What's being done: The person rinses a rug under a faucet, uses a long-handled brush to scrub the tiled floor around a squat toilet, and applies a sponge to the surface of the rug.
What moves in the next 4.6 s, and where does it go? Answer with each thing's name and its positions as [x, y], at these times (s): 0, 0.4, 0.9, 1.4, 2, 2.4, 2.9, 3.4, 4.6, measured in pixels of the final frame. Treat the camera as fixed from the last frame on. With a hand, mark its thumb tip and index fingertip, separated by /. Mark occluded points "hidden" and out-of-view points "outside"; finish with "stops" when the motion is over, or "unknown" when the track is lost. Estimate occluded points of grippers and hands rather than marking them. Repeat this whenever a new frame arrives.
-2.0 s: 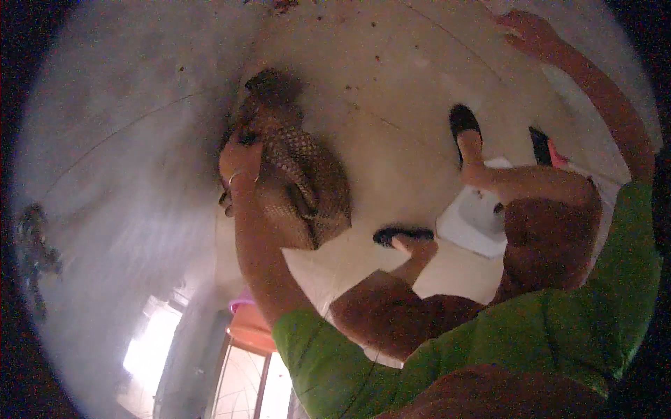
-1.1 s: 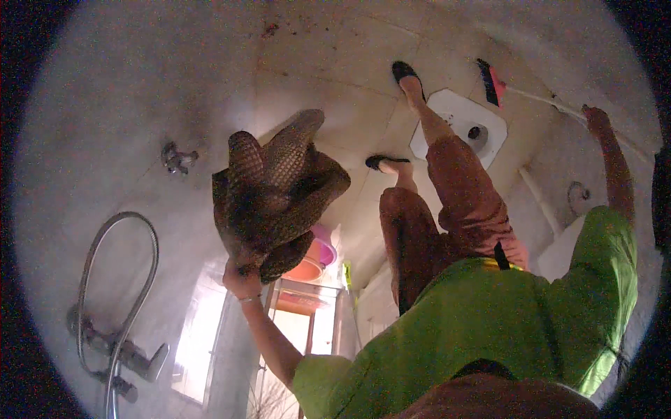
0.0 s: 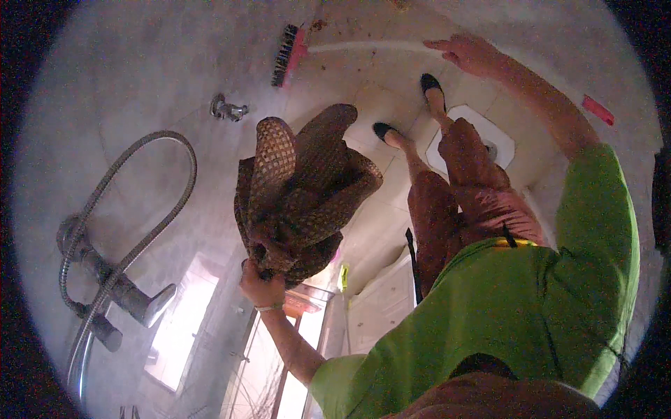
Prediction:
brown checkered rug: [302, 199] [301, 192] [295, 196] [305, 175] [315, 167] [310, 176] [314, 188] [318, 207] [314, 197]
pink and white long-handled brush: [419, 46] [389, 37] [401, 25] [440, 34] [419, 27] [462, 71] [434, 80] [524, 160] [513, 145]
left hand: [275, 264]/[262, 255] [284, 261]/[266, 253] [276, 265]/[261, 258] [290, 247]/[269, 237] [289, 245]/[270, 239] [282, 250]/[261, 239] [285, 256]/[256, 245] [268, 257]/[258, 251] [256, 256]/[243, 247]
right hand: [452, 60]/[430, 46] [400, 41]/[387, 31] [418, 39]/[403, 27] [458, 43]/[446, 31] [439, 37]/[427, 24] [476, 86]/[462, 72] [414, 73]/[400, 61] [517, 158]/[510, 142] [514, 156]/[509, 138]

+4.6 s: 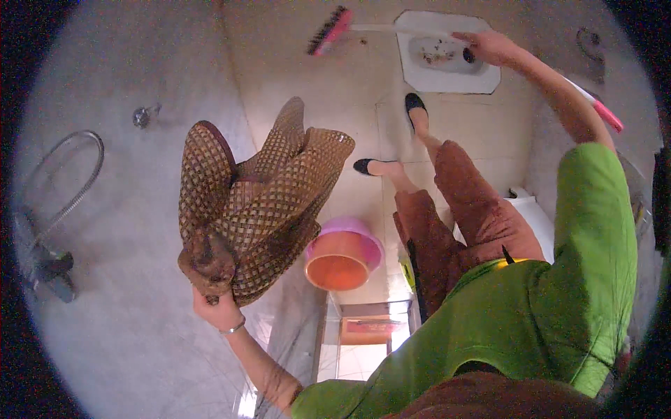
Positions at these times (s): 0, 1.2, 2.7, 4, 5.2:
brown checkered rug: [260, 204] [241, 204] [252, 200] [251, 184] [239, 191]
pink and white long-handled brush: [461, 37] [431, 72] [521, 81] [585, 204] [567, 336]
left hand: [221, 280]/[207, 274] [200, 286]/[185, 284] [206, 281]/[190, 271] [224, 287]/[200, 278] [351, 363]/[339, 358]
right hand: [471, 46]/[452, 34] [418, 86]/[398, 84] [509, 86]/[491, 80] [592, 214]/[587, 199] [563, 344]/[571, 341]

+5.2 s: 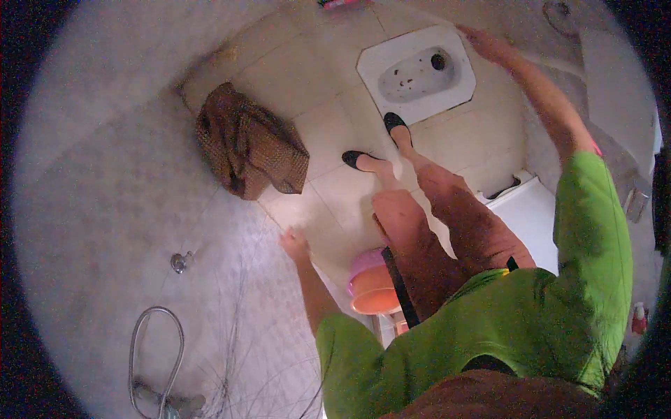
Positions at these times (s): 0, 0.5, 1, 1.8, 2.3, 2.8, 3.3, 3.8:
pink and white long-handled brush: [451, 26] [595, 52] outside outside [365, 3] outside outside outside
left hand: [303, 222]/[292, 221] [422, 346]/[421, 347] [311, 195]/[311, 199] [326, 229]/[334, 230] [341, 234]/[344, 236] [287, 218]/[290, 218] [365, 170]/[369, 175] [427, 163]/[431, 171]
right hand: [482, 46]/[472, 29] [598, 67]/[586, 56] [422, 9]/[415, 7] outside/[402, 1] [382, 13]/[377, 10] outside outside outside

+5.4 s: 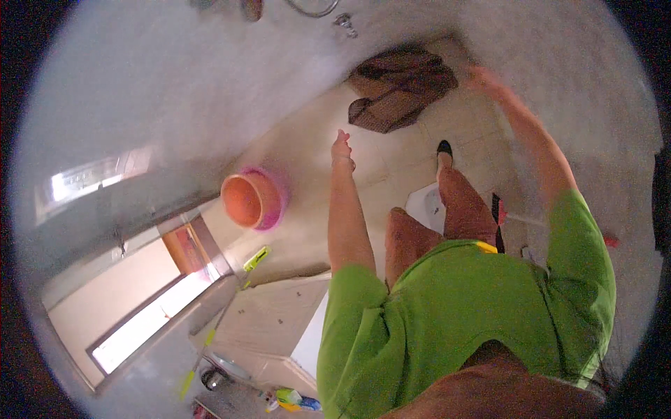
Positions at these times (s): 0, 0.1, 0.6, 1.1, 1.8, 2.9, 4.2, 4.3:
brown checkered rug: [401, 88] [401, 88] [401, 88] [413, 82] [411, 86] [391, 88] [398, 84] [377, 80]
small chrome tap handle: [344, 24] [344, 24] [352, 13] [363, 6] stops
left hand: [346, 124]/[352, 129] [353, 107]/[358, 114] [376, 63]/[377, 69] [409, 85]/[398, 81] [402, 56]/[401, 60] [415, 67]/[402, 51] [351, 46]/[342, 40] [332, 41]/[321, 36]
right hand: [476, 83]/[473, 68] [424, 57]/[421, 38] [352, 20]/[352, 6] outside [406, 65]/[415, 62] [412, 29]/[410, 28] [401, 11]/outside [401, 19]/[403, 4]

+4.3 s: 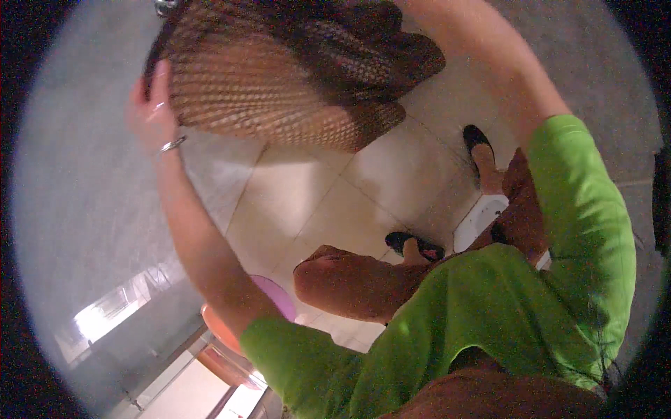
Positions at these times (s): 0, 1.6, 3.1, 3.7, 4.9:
brown checkered rug: [294, 68] [335, 63] [341, 93] [333, 94] [342, 97]
left hand: [172, 57]/[163, 65] [183, 151]/[188, 150] [361, 42]/[365, 30] [347, 69]/[357, 52] [351, 70]/[341, 77]
right hand: outside outside [334, 27]/[345, 15] [357, 72]/[360, 62] [368, 32]/[360, 27]

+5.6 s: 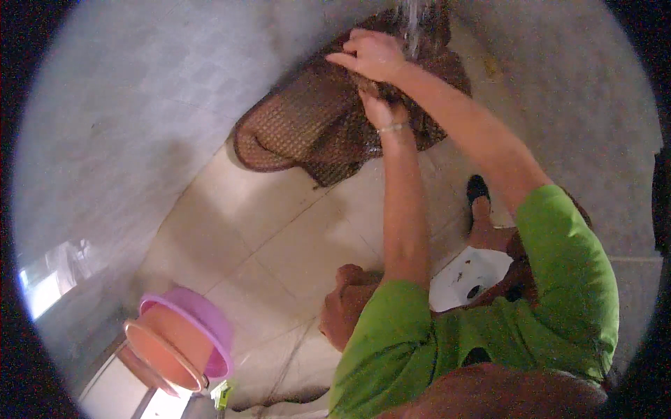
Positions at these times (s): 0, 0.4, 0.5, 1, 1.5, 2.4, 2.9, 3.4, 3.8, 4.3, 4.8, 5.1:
brown checkered rug: [351, 103] [346, 100] [351, 101] [336, 110] [344, 103] [346, 104] [346, 101] [342, 82] [339, 78] [347, 87] [350, 88] [341, 92]
left hand: [355, 84]/[366, 71] [378, 86]/[367, 73] [367, 91]/[362, 77] [363, 85]/[363, 70] [398, 74]/[375, 49] [371, 113]/[378, 104] [370, 121]/[379, 115] [344, 86]/[352, 82] [324, 114]/[341, 94] [350, 106]/[365, 88] [368, 103]/[383, 92] [362, 108]/[374, 97]
right hand: [335, 70]/[351, 65] [371, 66]/[388, 73] [368, 95]/[383, 98] [352, 104]/[367, 100] [426, 26]/[423, 26] [367, 129]/[372, 117] [360, 117]/[377, 122] [376, 4]/outside [349, 118]/[358, 111] [363, 122]/[368, 111] [354, 109]/[365, 106] [365, 103]/[372, 100]

